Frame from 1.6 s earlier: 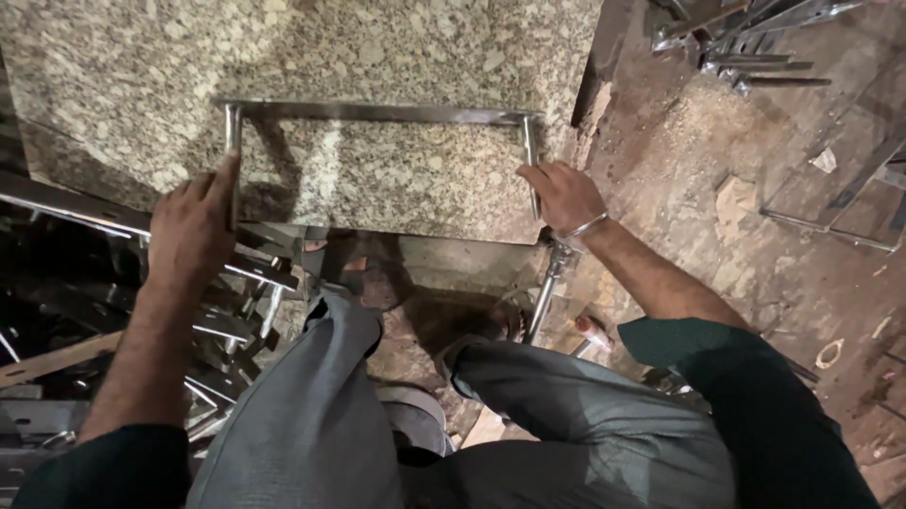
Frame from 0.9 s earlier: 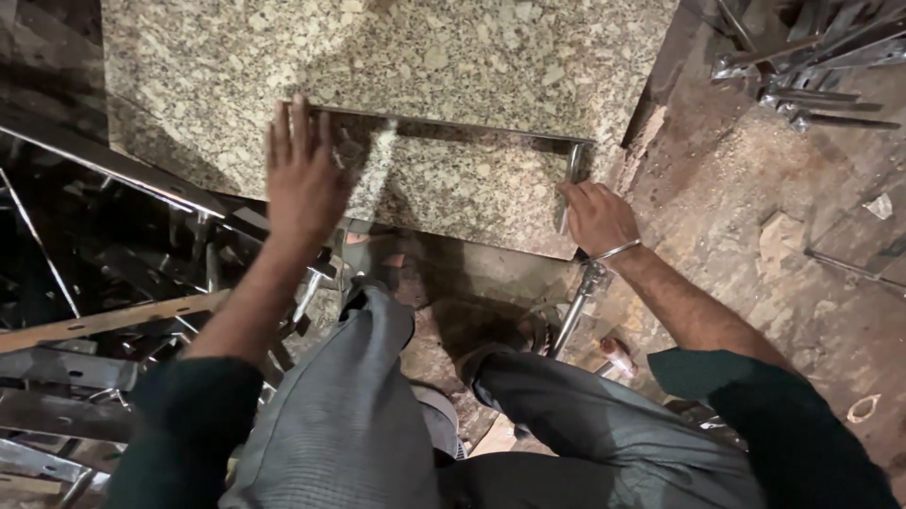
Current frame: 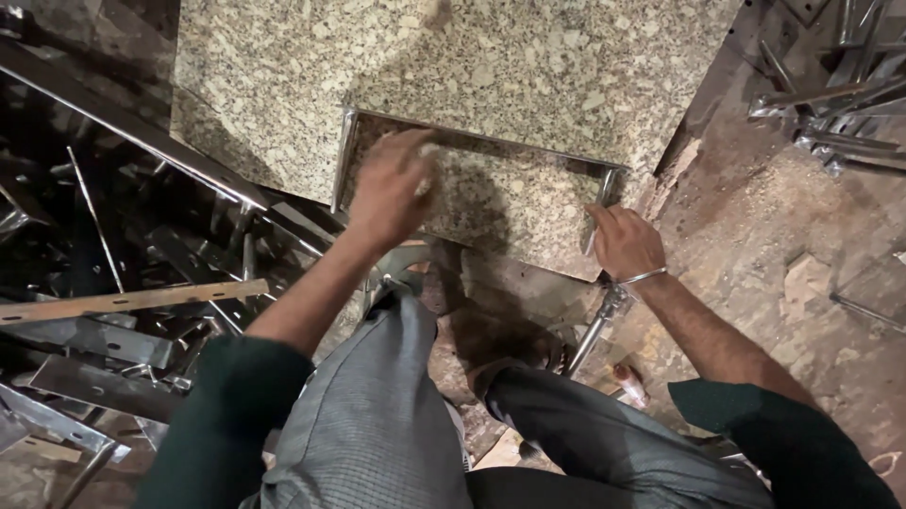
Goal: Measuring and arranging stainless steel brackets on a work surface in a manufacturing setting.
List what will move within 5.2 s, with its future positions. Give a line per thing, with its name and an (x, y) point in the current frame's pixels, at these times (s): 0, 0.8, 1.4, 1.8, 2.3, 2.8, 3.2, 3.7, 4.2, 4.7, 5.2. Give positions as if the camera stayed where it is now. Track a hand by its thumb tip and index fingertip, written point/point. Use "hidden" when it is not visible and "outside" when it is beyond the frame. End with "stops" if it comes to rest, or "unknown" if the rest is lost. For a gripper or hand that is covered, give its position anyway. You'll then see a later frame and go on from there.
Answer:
steel bracket with two rods: (484, 143) (498, 53) (501, 48) (499, 51) (496, 55) (491, 56) (492, 56) (495, 58) (480, 187) (461, 210) (461, 211)
left hand: (435, 178)/(440, 160) (339, 88)/(323, 97) (344, 112)/(332, 104) (349, 129)/(339, 127) (353, 172)/(344, 143) (341, 176)/(341, 153) (339, 176)/(339, 153) (346, 136)/(328, 144) (319, 114)/(306, 121) (349, 94)/(324, 104) (329, 108)/(337, 94)
right hand: (598, 231)/(590, 207) (642, 156)/(647, 140) (619, 179)/(643, 141) (587, 194)/(628, 151) (583, 231)/(614, 189) (581, 234)/(608, 195) (583, 234)/(610, 192) (580, 207)/(607, 168) (649, 169)/(652, 163) (595, 196)/(605, 184) (614, 176)/(613, 127)

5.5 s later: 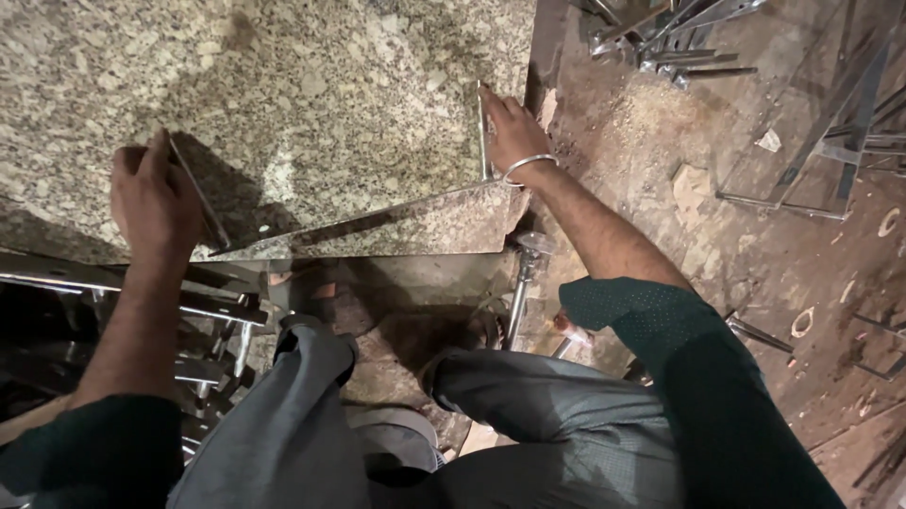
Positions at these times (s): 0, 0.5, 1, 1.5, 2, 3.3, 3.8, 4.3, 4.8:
steel bracket with two rods: (357, 219) (364, 206) (361, 228) (211, 110) (181, 26) hidden hidden hidden hidden
left hand: (169, 169)/(164, 137) (162, 164)/(154, 123) (189, 186)/(175, 192) (146, 225)/(158, 227) (317, 171)/(324, 180) outside outside outside outside
right hand: (500, 139)/(483, 84) (505, 133)/(490, 84) (489, 143)/(484, 89) (458, 181)/(457, 131) (456, 186)/(455, 128) (500, 200)/(475, 152) (522, 213)/(504, 161) (517, 227)/(501, 176) (527, 248)/(505, 201)

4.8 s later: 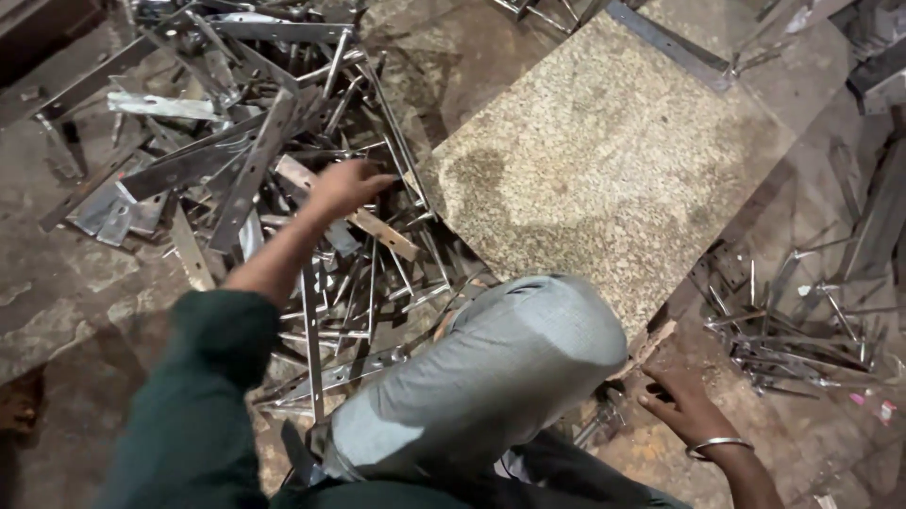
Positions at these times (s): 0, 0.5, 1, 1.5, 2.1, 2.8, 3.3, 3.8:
steel bracket with two rods: (395, 134) (381, 134) (387, 151) (577, 181) (631, 307) (603, 294) (592, 291) (610, 298)
left hand: (389, 179)/(375, 183) (418, 182)/(401, 190) (404, 178)/(398, 187) (517, 211)/(512, 230) (585, 285)/(569, 281) (573, 281)/(566, 289) (510, 257)/(510, 254) (541, 279)/(538, 270)
right hand: (643, 401)/(643, 370) (671, 415)/(678, 388) (641, 409)/(644, 378) (645, 401)/(645, 368) (684, 360)/(683, 358) (684, 364)/(675, 371) (688, 371)/(678, 376) (688, 357)/(682, 373)

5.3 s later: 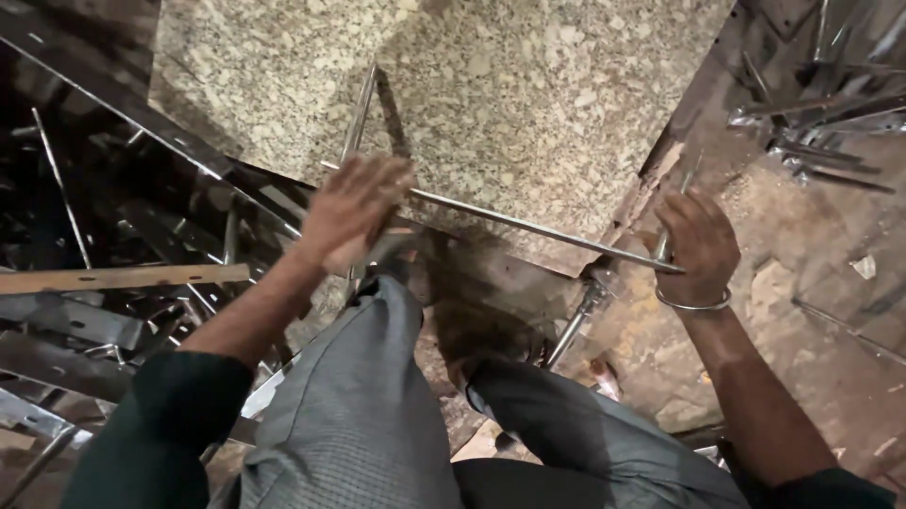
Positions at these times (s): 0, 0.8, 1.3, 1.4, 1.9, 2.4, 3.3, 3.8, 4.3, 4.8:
steel bracket with two rods: (503, 219) (509, 116) (467, 130) (464, 128) (495, 126) (509, 88) (483, 45) (484, 27) stops
left hand: (400, 219)/(413, 173) (373, 91)/(365, 109) (335, 107)/(334, 142) (320, 100)/(337, 116) (538, 150)/(526, 168) (393, 177)/(409, 202) (341, 80)/(330, 57) (330, 140)/(320, 110) stops
right hand: (632, 230)/(658, 210) (641, 207)/(635, 203) (610, 206)/(614, 188) (606, 211)/(605, 194) (521, 294)/(518, 280) (429, 262)/(426, 211) (587, 192)/(600, 159) (566, 218)/(594, 176) stops

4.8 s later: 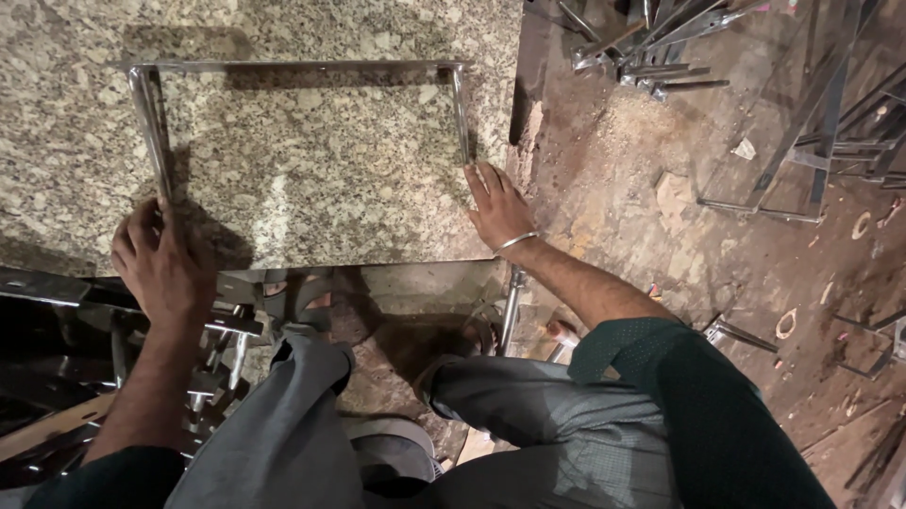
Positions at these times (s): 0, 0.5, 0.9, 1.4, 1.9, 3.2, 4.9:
steel bracket with two rods: (294, 66) (299, 64) (296, 73) (370, 88) (497, 200) (473, 207) (359, 80)
steel-handled hammer: (510, 311) (510, 311) (510, 311) (498, 280) (585, 267) (609, 211) (513, 258)
left hand: (193, 233)/(170, 209) (190, 224)/(176, 205) (195, 96)/(158, 54) (309, 131)/(298, 129) (464, 210)/(446, 208) (434, 226)/(417, 226) (271, 18)/(253, 13)
right hand: (467, 214)/(470, 166) (471, 218)/(472, 165) (515, 296)/(524, 270) (471, 324)/(487, 319) (520, 305)/(520, 317) (541, 258)/(527, 263) (450, 233)/(447, 210)

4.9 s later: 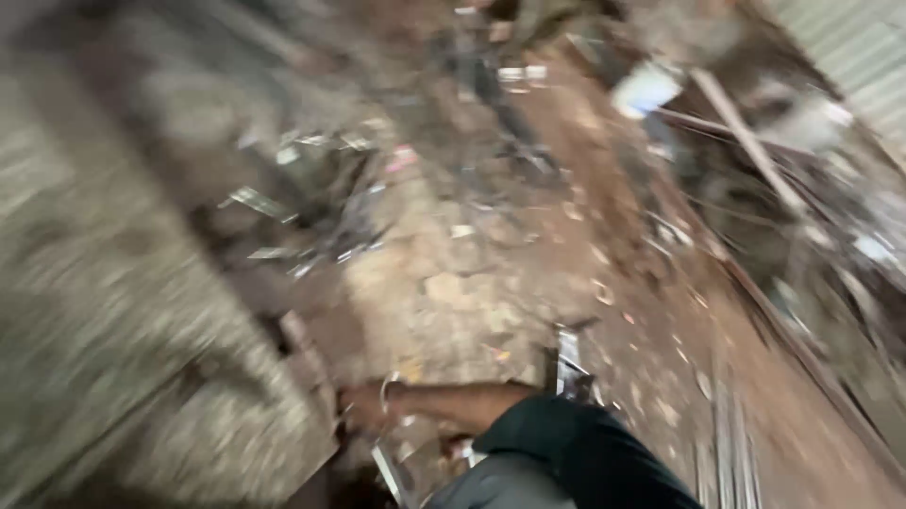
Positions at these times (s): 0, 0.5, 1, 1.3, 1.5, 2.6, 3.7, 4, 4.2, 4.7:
steel bracket with two rods: (191, 370) (84, 427) (104, 392) (81, 369) (64, 364) (71, 355) (48, 344) (62, 344) (63, 360) (151, 462)
left hand: (74, 391)/(55, 396) outside outside outside outside outside outside outside outside outside
right hand: (356, 419)/(341, 401) (298, 385)/(292, 351) (305, 345)/(307, 334) (297, 354)/(295, 316) (295, 359)/(284, 319) (297, 358)/(279, 324) (289, 358)/(267, 319) (277, 355)/(257, 311) (270, 333)/(263, 296) (271, 307)/(277, 305)

